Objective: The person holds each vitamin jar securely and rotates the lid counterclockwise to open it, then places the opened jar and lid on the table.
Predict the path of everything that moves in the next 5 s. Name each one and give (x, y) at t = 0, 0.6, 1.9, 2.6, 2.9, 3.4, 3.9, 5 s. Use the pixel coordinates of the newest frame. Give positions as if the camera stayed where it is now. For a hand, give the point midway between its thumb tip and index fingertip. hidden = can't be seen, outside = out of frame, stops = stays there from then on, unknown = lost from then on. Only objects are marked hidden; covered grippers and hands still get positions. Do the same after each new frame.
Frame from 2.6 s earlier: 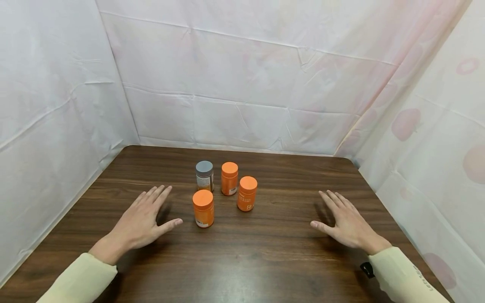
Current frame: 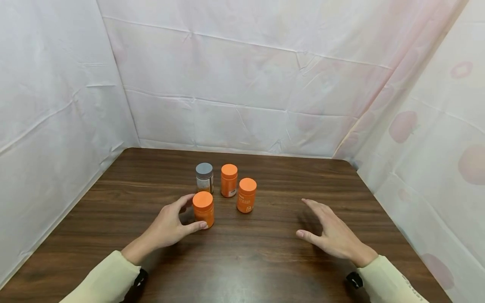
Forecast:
orange vitamin jar: (204, 215) (203, 215) (207, 218) (213, 221) (216, 223) (220, 225) (224, 227) (230, 229)
orange jar lid: (202, 200) (203, 200) (207, 205) (215, 207) (218, 208) (224, 210) (229, 213) (239, 219)
left hand: (200, 211) (203, 210) (208, 216) (216, 219) (219, 221) (224, 225) (228, 228) (236, 232)
right hand: (301, 217) (298, 219) (288, 226) (283, 227) (282, 227) (279, 229) (276, 229) (269, 230)

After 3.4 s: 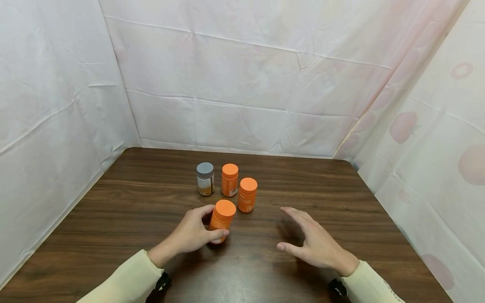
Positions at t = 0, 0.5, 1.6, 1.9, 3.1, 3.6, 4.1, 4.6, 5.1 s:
orange vitamin jar: (221, 225) (224, 226) (231, 229) (232, 230) (241, 233) (241, 235) stops
orange jar lid: (225, 210) (230, 212) (240, 218) (243, 220) (253, 225) (254, 228) stops
left hand: (225, 224) (229, 227) (236, 232) (239, 233) (247, 239) (248, 243) (249, 244) stops
right hand: (279, 228) (277, 229) (270, 230) (269, 229) (259, 230) (254, 230) (251, 232) stops

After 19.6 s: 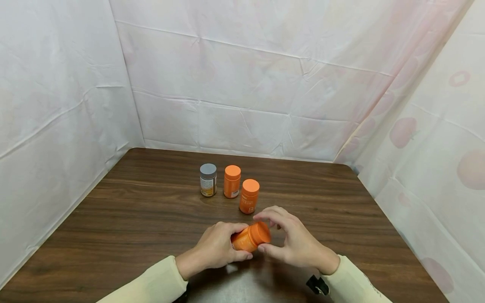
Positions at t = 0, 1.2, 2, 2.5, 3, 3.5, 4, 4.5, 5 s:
orange jar lid: (261, 233) (260, 233) (262, 232) (264, 232) (266, 232) (270, 231) (274, 231) stops
right hand: (255, 235) (255, 237) (257, 237) (259, 236) (262, 236) (268, 236) (272, 236) stops

